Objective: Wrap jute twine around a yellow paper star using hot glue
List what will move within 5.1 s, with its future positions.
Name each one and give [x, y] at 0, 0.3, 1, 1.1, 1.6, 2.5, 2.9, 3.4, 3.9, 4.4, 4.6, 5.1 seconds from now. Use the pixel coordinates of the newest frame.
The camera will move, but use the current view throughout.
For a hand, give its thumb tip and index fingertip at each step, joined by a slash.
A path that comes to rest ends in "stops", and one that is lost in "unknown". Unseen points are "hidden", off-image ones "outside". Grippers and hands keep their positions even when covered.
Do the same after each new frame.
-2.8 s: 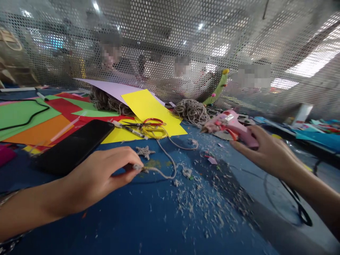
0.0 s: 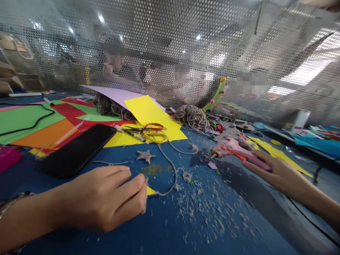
yellow paper star partly wrapped in twine: [148, 191] [147, 187] [144, 181] [144, 179] [147, 183] [146, 181] [145, 170] [145, 169] [149, 186] [150, 184] [148, 174] [148, 184]
pink hot glue gun: [227, 158] [236, 158] [230, 163] stops
strand of jute twine: [173, 184] [173, 184] [173, 184] [160, 182] [154, 179] [154, 174] [153, 169] [152, 175] [154, 183] [152, 185] [150, 188] [149, 184]
left hand: [135, 197]/[143, 192] [135, 192]/[140, 192] [134, 183]/[136, 184] [134, 182]/[136, 182] [136, 182]/[133, 194] [133, 182]/[141, 181] [135, 170]/[139, 171] [140, 169]/[138, 172] [144, 185]/[143, 187] [150, 180]/[145, 187] [147, 170]/[141, 179] [148, 182]/[141, 189]

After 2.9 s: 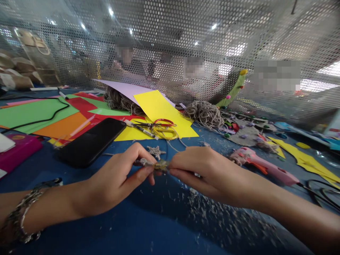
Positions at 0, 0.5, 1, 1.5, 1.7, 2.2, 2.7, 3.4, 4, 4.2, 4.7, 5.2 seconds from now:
yellow paper star partly wrapped in twine: [158, 166] [157, 166] [161, 184] [162, 181] [160, 171] [161, 182] [164, 192] [159, 166] [158, 166] [157, 164] [158, 172] [163, 190]
strand of jute twine: [167, 166] [165, 173] [169, 182] [167, 183] [165, 187] [164, 182] [166, 181] [165, 171] [168, 167] [168, 164] [164, 176] [163, 188]
left hand: [147, 166]/[151, 167] [152, 165]/[150, 168] [156, 182]/[155, 184] [162, 178]/[157, 184] [159, 167]/[152, 175] [161, 180]/[153, 186] [162, 189]/[159, 196] [155, 163]/[153, 168] [154, 164]/[151, 168] [153, 163]/[148, 166] [158, 167]/[151, 175] [162, 186]/[156, 190]
right hand: [171, 173]/[177, 181] [169, 182]/[174, 186] [170, 178]/[183, 185] [169, 183]/[176, 193] [171, 185]/[175, 193] [174, 193]/[185, 208] [170, 179]/[177, 192] [168, 177]/[174, 186] [171, 165]/[168, 159] [174, 165]/[174, 167] [179, 179]/[175, 187] [170, 191]/[172, 195]

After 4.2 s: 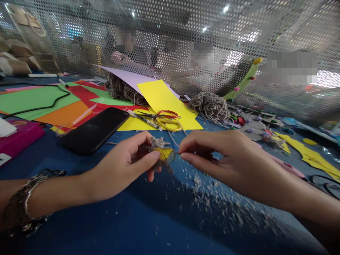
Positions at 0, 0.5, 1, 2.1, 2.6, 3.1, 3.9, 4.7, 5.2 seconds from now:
yellow paper star partly wrapped in twine: [164, 154] [165, 161] [170, 180] [171, 172] [169, 166] [165, 158] [163, 169] [167, 174] [162, 158]
strand of jute twine: [177, 154] [174, 166] [174, 177] [173, 147] [171, 145] [170, 144] [177, 145] [172, 145] [177, 142]
left hand: [161, 152]/[155, 155] [165, 157]/[158, 164] [169, 175]/[162, 180] [164, 172]/[176, 166] [163, 166]/[169, 162] [162, 156]/[162, 154] [165, 164]/[161, 166] [166, 169]/[164, 171] [160, 155]/[158, 157]
right hand: [183, 155]/[183, 158] [190, 169]/[183, 176] [180, 181]/[181, 185] [174, 166]/[175, 171] [175, 155]/[171, 160] [174, 156]/[169, 160] [188, 172]/[181, 183] [173, 170]/[170, 176] [177, 169]/[171, 172]

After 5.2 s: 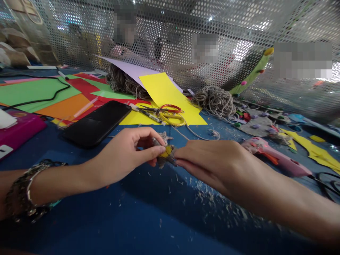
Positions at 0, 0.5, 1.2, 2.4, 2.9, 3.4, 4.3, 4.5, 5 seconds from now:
yellow paper star partly wrapped in twine: [167, 152] [171, 177] [169, 157] [173, 174] [166, 151] [167, 162] [171, 157] [166, 147] [171, 176]
left hand: [164, 149]/[163, 151] [171, 170]/[170, 174] [168, 152]/[167, 155] [172, 172]/[172, 174] [167, 148]/[165, 151] [170, 157]/[164, 159] [169, 154]/[168, 154] [165, 145]/[164, 147] [175, 172]/[167, 171]
right hand: [183, 163]/[175, 166] [185, 170]/[180, 175] [178, 159]/[173, 164] [178, 168]/[174, 172] [177, 153]/[174, 158] [188, 165]/[177, 168] [179, 159]/[179, 164] [182, 155]/[177, 158] [181, 170]/[183, 175]

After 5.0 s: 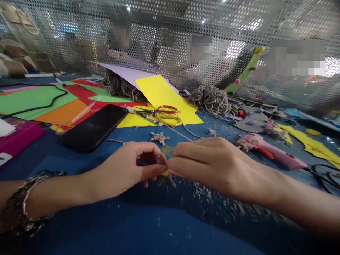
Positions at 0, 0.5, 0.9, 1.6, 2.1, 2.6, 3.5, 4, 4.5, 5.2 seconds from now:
yellow paper star partly wrapped in twine: [166, 174] [168, 173] [166, 154] [162, 159] [167, 169] [167, 155] [166, 167] [170, 176] [166, 159] [161, 148]
strand of jute twine: [182, 135] [174, 135] [172, 132] [180, 133] [173, 131] [172, 131] [178, 132] [174, 132] [174, 131] [182, 134]
left hand: [170, 170]/[163, 170] [169, 174]/[167, 176] [166, 151]/[164, 154] [166, 156]/[161, 159] [168, 170]/[167, 172] [165, 153]/[167, 153] [169, 161]/[163, 165] [171, 171]/[167, 174] [167, 153]/[163, 156] [162, 145]/[159, 148]
right hand: [174, 168]/[178, 173] [169, 169]/[172, 174] [172, 150]/[171, 156] [176, 161]/[172, 162] [170, 164]/[171, 164] [171, 150]/[174, 157] [176, 161]/[171, 164] [173, 163]/[174, 165] [175, 150]/[173, 156] [177, 156]/[174, 161]

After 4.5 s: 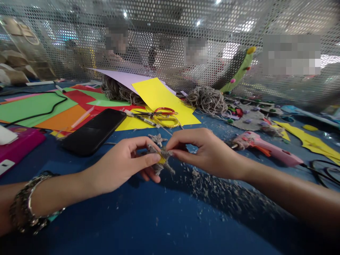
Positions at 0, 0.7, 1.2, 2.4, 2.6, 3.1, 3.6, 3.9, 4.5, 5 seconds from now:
yellow paper star partly wrapped in twine: [161, 159] [157, 149] [164, 174] [159, 149] [160, 156] [161, 159] [161, 158] [159, 153] [157, 144] [161, 162]
strand of jute twine: [168, 132] [176, 135] [172, 134] [171, 132] [169, 133] [170, 133] [170, 132] [173, 148] [175, 144] [181, 146]
left hand: [163, 154]/[159, 157] [158, 147]/[155, 150] [167, 171]/[159, 171] [158, 147]/[157, 150] [161, 152]/[161, 155] [161, 154]/[162, 156] [162, 154]/[162, 158] [160, 150]/[159, 155] [154, 139]/[155, 146] [162, 155]/[158, 160]
right hand: [170, 151]/[169, 156] [171, 156]/[170, 161] [171, 163]/[172, 167] [171, 156]/[168, 159] [169, 153]/[170, 155] [171, 151]/[172, 159] [170, 152]/[171, 155] [174, 150]/[168, 150] [189, 145]/[192, 153] [195, 133]/[201, 145]

